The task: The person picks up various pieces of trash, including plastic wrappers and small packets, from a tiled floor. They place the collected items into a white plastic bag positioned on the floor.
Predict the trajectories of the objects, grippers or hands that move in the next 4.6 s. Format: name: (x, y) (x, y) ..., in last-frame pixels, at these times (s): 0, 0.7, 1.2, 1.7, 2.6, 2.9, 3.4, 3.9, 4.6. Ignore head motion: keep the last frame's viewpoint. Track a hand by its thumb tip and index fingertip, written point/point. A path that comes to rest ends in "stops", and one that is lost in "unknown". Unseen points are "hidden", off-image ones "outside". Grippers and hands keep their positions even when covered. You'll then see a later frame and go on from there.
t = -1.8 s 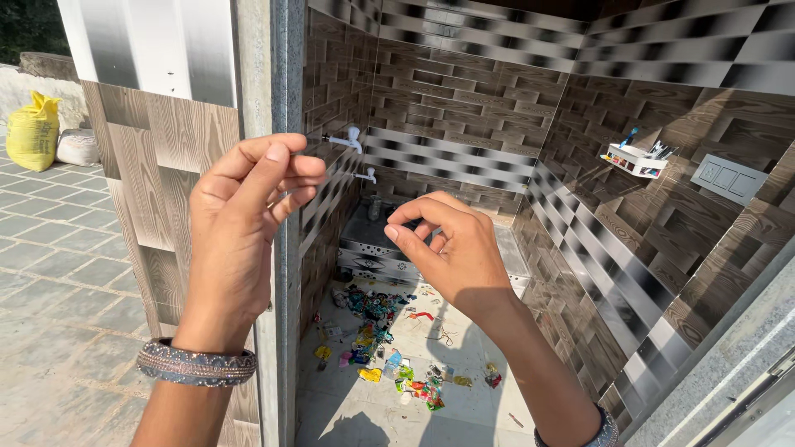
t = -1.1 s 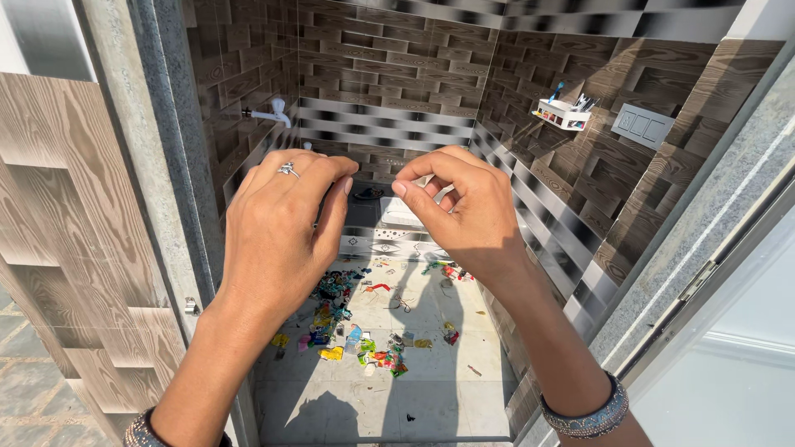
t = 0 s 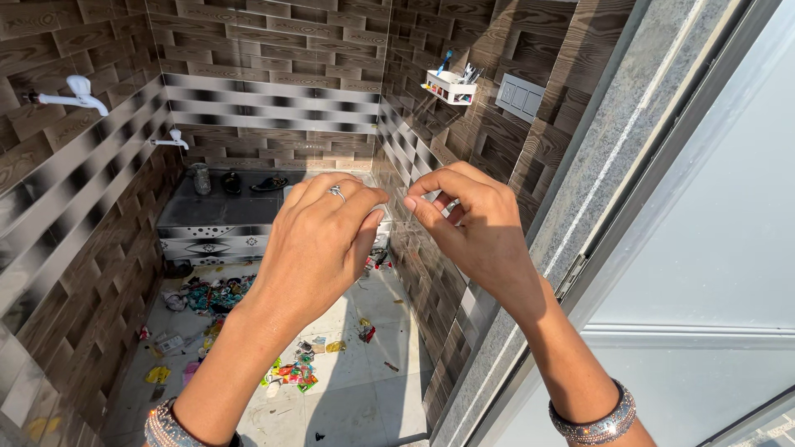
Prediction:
green and white Margo soap wrapper: (278, 362) (278, 362) (278, 362) (278, 362) (278, 362) (278, 362) (278, 362) (278, 362) (305, 339)
left hand: (377, 217)/(382, 201) (324, 165)/(327, 153) (293, 131)/(298, 124) (311, 115)/(312, 113) (296, 173)/(296, 170) (291, 208)/(289, 206) (287, 294)/(282, 290) (312, 348)/(302, 344) (313, 347)/(303, 344)
right hand: (408, 202)/(411, 194) (347, 156)/(350, 154) (310, 128)/(312, 126) (320, 115)/(321, 114) (303, 168)/(303, 168) (297, 205)/(297, 206) (296, 280)/(296, 281) (310, 324)/(310, 325) (315, 333)/(315, 334)

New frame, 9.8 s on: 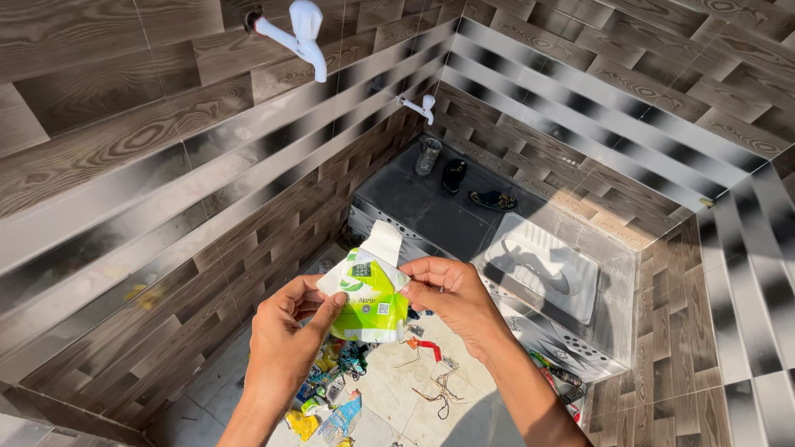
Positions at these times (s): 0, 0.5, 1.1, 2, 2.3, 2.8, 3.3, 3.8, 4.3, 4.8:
green and white Margo soap wrapper: (368, 293) (297, 336) hidden hidden hidden hidden hidden hidden hidden hidden
left hand: (342, 295)/(340, 290) (237, 376)/(245, 339) unknown
right hand: (404, 290)/(398, 276) (366, 274)/(348, 283) unknown

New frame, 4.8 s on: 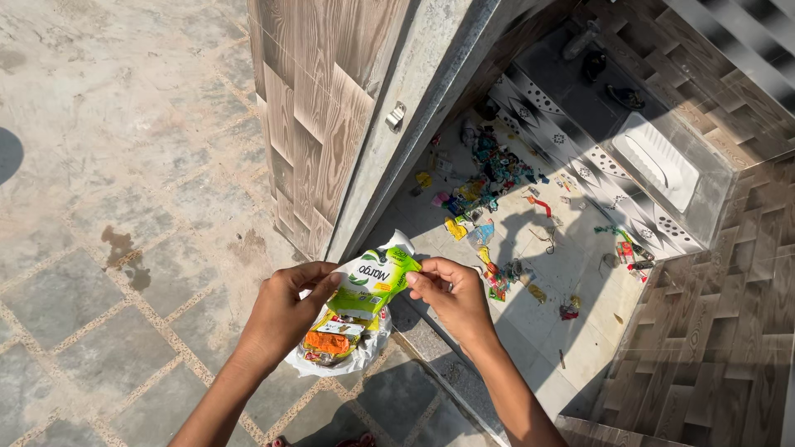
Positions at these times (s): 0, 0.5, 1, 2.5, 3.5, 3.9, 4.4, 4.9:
green and white Margo soap wrapper: (370, 281) (369, 308) (357, 320) (351, 319) (351, 319) hidden hidden hidden
left hand: (338, 276)/(338, 270) (345, 310)/(342, 305) (343, 321)/(340, 314) (383, 331)/(385, 308) (606, 355)/(628, 316) outside outside outside
right hand: (410, 278)/(407, 273) (393, 311)/(393, 311) (376, 321)/(375, 320) (393, 316)/(389, 309) (629, 338)/(624, 306) (780, 433)/(780, 393) outside outside

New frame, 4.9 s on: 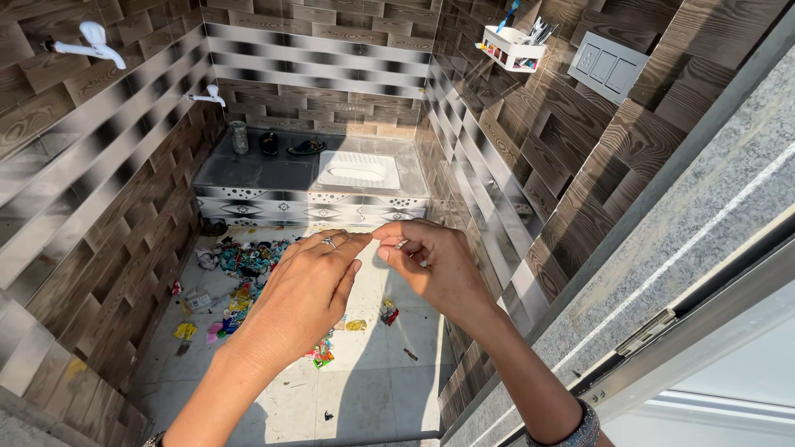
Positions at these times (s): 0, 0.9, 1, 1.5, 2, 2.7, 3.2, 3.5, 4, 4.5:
left hand: (354, 265)/(366, 237) (274, 126)/(282, 105) (275, 120)/(284, 100) (287, 99)/(291, 82) (266, 99)/(264, 85) (221, 144)/(218, 134) (222, 222)/(215, 217) (241, 290)/(233, 286) (267, 333)/(256, 330) (272, 334)/(261, 334)
right hand: (382, 251)/(375, 233) (297, 126)/(294, 115) (296, 117)/(293, 107) (302, 95)/(297, 87) (275, 98)/(267, 93) (230, 139)/(223, 136) (229, 222)/(226, 219) (251, 282)/(247, 281) (274, 319)/(272, 316) (279, 324)/(277, 323)

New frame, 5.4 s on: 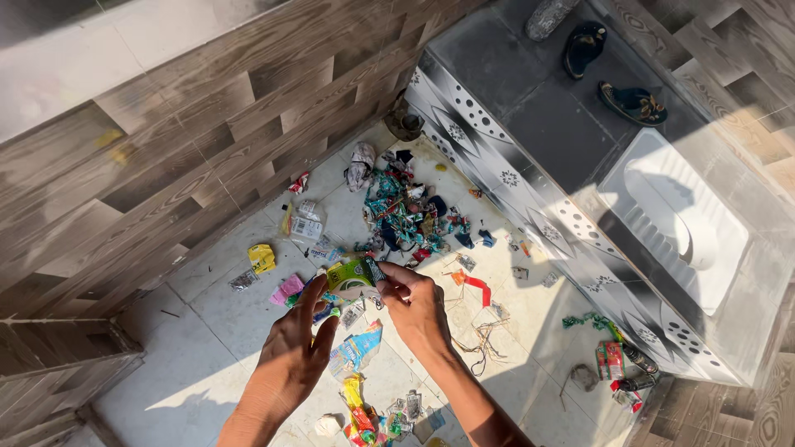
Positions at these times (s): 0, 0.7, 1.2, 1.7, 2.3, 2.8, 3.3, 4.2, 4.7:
left hand: (334, 319)/(321, 273) outside/(372, 321) unknown
right hand: (380, 285)/(377, 267) (577, 377)/(578, 314) unknown

